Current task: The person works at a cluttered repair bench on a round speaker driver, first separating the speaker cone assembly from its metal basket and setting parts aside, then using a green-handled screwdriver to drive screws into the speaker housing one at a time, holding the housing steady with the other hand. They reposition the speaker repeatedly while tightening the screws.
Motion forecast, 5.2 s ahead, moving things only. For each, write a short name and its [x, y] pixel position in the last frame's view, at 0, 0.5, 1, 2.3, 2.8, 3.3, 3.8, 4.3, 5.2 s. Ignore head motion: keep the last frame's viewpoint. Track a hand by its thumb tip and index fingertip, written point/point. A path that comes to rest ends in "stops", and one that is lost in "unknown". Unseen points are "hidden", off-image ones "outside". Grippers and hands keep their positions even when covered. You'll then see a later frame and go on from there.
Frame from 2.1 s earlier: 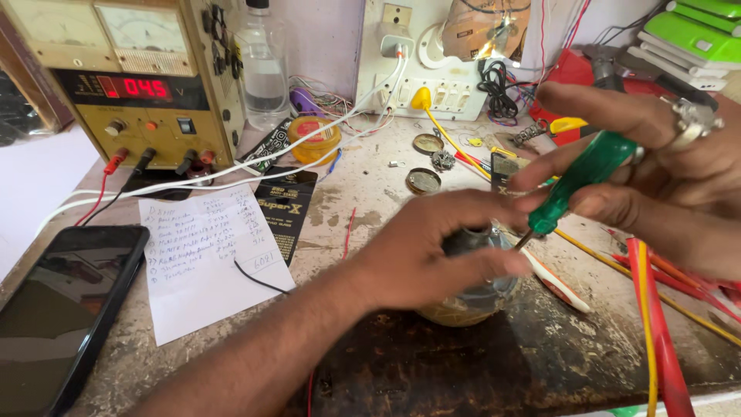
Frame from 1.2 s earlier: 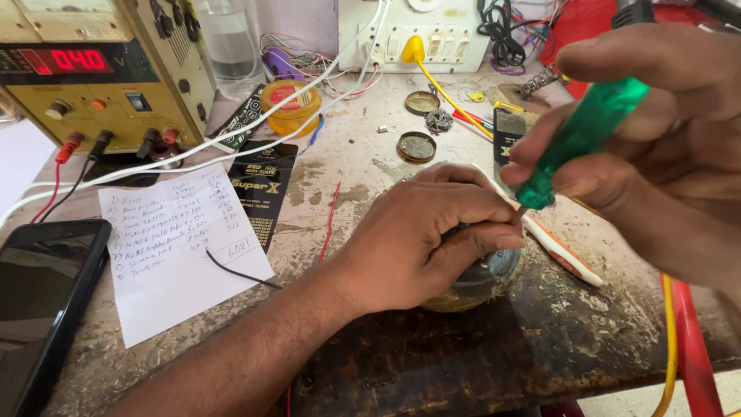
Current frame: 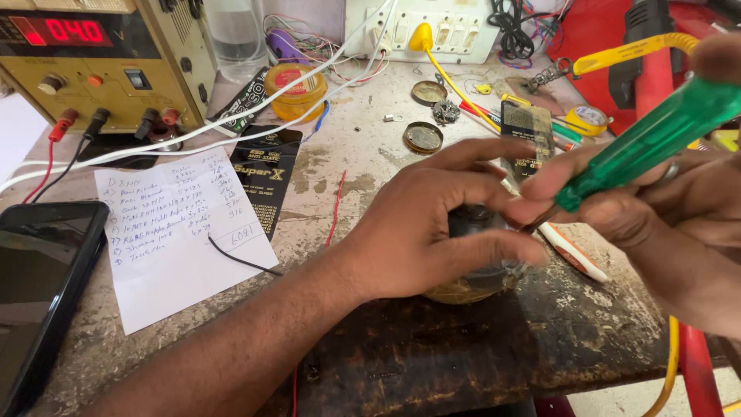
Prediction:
green-handled screwdriver: [643, 148] [639, 154] [639, 155] [598, 87] [571, 101] [532, 106] [522, 97] [501, 105] [493, 105]
round grey speaker driver: [475, 253] [473, 250] [482, 254] [465, 238] stops
small green and clear pen-like tool: [570, 134] [570, 134] [570, 134] [570, 134] [570, 134] [607, 100] [661, 50] hidden hidden
left hand: [523, 259]/[522, 223] [528, 263]/[513, 233] [522, 264]/[518, 246] [532, 181]/[530, 176] [531, 177]/[517, 180] [516, 175]/[509, 176] [512, 170]/[504, 176] [502, 177]/[491, 188] [501, 178]/[493, 182]
right hand: [588, 206]/[553, 188] [576, 220]/[539, 202] [579, 204]/[556, 194] [555, 151]/[657, 13] [646, 61]/[640, 54] [548, 149]/[560, 141] [634, 64]/[648, 51] [415, 157]/[418, 145] [452, 189]/[469, 193]

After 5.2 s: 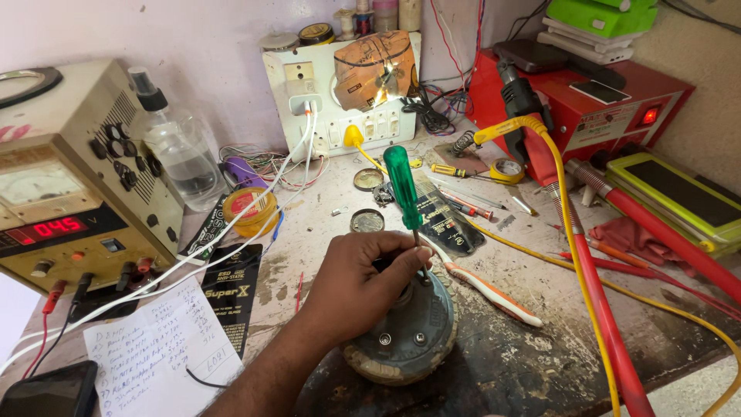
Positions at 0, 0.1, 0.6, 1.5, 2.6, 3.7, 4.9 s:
green-handled screwdriver: [405, 197] [405, 197] [404, 197] [443, 196] [474, 205] [494, 210] [404, 186]
left hand: [425, 257]/[425, 256] [425, 256]/[427, 257] [424, 258]/[426, 256] [438, 263]/[439, 262] [455, 271]/[442, 275] [450, 266]/[451, 262] [389, 247]/[395, 235]
right hand: [396, 266]/[411, 267] [404, 266]/[417, 269] [435, 252]/[450, 248] [448, 214]/[408, 171] [468, 248]/[461, 158] [464, 244]/[502, 157] [403, 224]/[389, 145]

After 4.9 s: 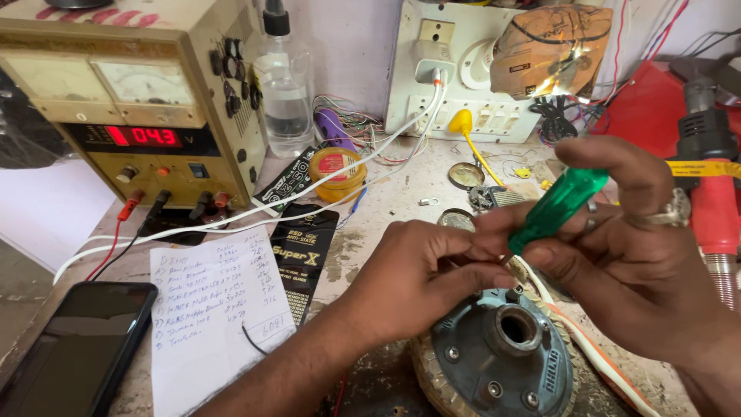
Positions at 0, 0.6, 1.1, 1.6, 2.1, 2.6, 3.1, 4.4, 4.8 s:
green-handled screwdriver: [553, 212] [552, 211] [553, 209] [552, 205] [567, 241] [546, 256] [545, 267] [520, 273] [527, 271]
left hand: [504, 277]/[510, 262] [499, 274]/[504, 267] [499, 277]/[502, 276] [497, 274]/[500, 275] [480, 345]/[490, 324] [471, 341]/[479, 325] [477, 347]/[486, 332] outside/[459, 258] outside/[461, 258]
right hand: [536, 258]/[565, 158] [525, 255]/[571, 147] [520, 256]/[592, 157] [528, 257]/[585, 162] [541, 294]/[608, 161] [528, 312]/[581, 191] [523, 312]/[565, 198] [563, 270]/[508, 238] [528, 279]/[503, 186]

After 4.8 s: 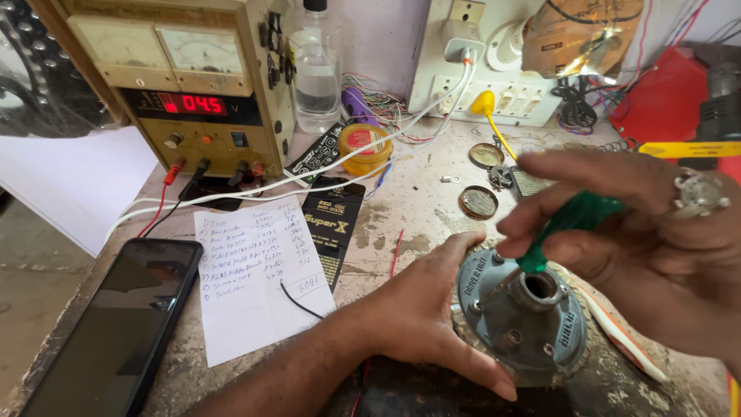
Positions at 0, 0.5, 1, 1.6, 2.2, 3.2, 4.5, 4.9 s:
green-handled screwdriver: [556, 232] [576, 261] [505, 286] [489, 297] [503, 287] [516, 282] [579, 262] [619, 279]
round grey speaker driver: [521, 313] [517, 317] [523, 311] [527, 308] [531, 308] [536, 308] [530, 305] [523, 312]
left hand: [503, 398]/[483, 231] [496, 351]/[506, 266] [497, 395]/[486, 230] [507, 395]/[489, 228] [517, 389]/[486, 226] [519, 393]/[491, 228] [506, 393]/[490, 231] [487, 399]/[486, 215]
right hand: [555, 240]/[538, 154] [554, 272]/[552, 187] [596, 260]/[536, 239] [596, 247]/[539, 240] [566, 281]/[577, 260] [585, 270]/[597, 249] [587, 272]/[588, 244] [621, 293]/[613, 262]

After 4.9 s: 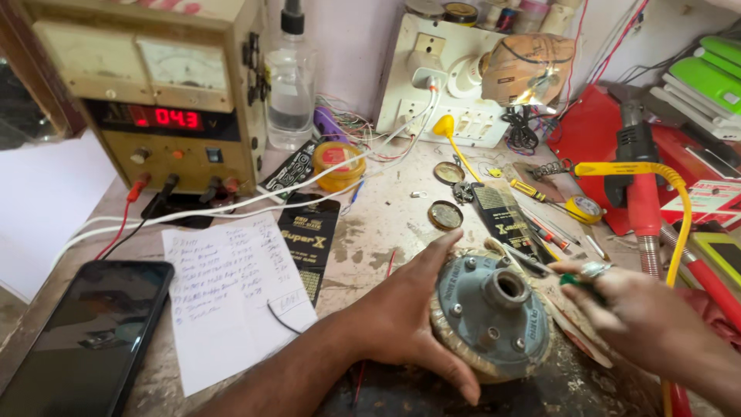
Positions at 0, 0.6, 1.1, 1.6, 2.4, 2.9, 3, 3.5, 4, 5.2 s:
green-handled screwdriver: [567, 279] hidden hidden [577, 293] stops
round grey speaker driver: [493, 313] [492, 324] [506, 333] [477, 320] [490, 303] stops
red test lead wire: [390, 264] [390, 264] [390, 264] [390, 264] [390, 264] [344, 370] [332, 376] [482, 352] [506, 342] [532, 348]
black test lead wire: [281, 321] [281, 321] [281, 321] [281, 321] [281, 321] [323, 346] [326, 345] [464, 305] [475, 354] [434, 367]
left hand: [467, 397]/[455, 227] [463, 381]/[452, 235] [465, 403]/[462, 243] [427, 318]/[429, 196] [274, 278]/[305, 261] [262, 343]/[268, 334] [260, 339]/[270, 324] [427, 253]/[428, 240] [445, 330]/[456, 318] [444, 344]/[445, 338]
right hand: [567, 293]/[559, 266] [507, 360]/[492, 295] [510, 375]/[509, 305] [490, 325]/[481, 280] [426, 310]/[404, 278] [365, 338]/[373, 330] [364, 330]/[371, 321] [575, 316]/[565, 295] [559, 283]/[561, 254] [532, 277]/[520, 258]

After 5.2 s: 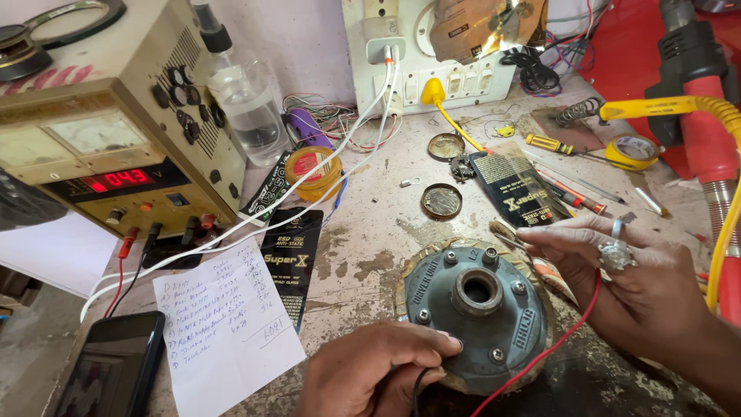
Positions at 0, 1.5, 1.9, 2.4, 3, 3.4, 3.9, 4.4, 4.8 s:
red test lead wire: [562, 339] [566, 326] [565, 327] [560, 325] [559, 324] stops
black test lead wire: [417, 392] [497, 398] [491, 399] stops
left hand: [436, 358]/[432, 354] [462, 389]/[467, 364] [463, 387]/[464, 366] [464, 386]/[462, 366] [460, 395]/[463, 369] stops
right hand: [551, 256]/[533, 234] [521, 264]/[519, 244] stops

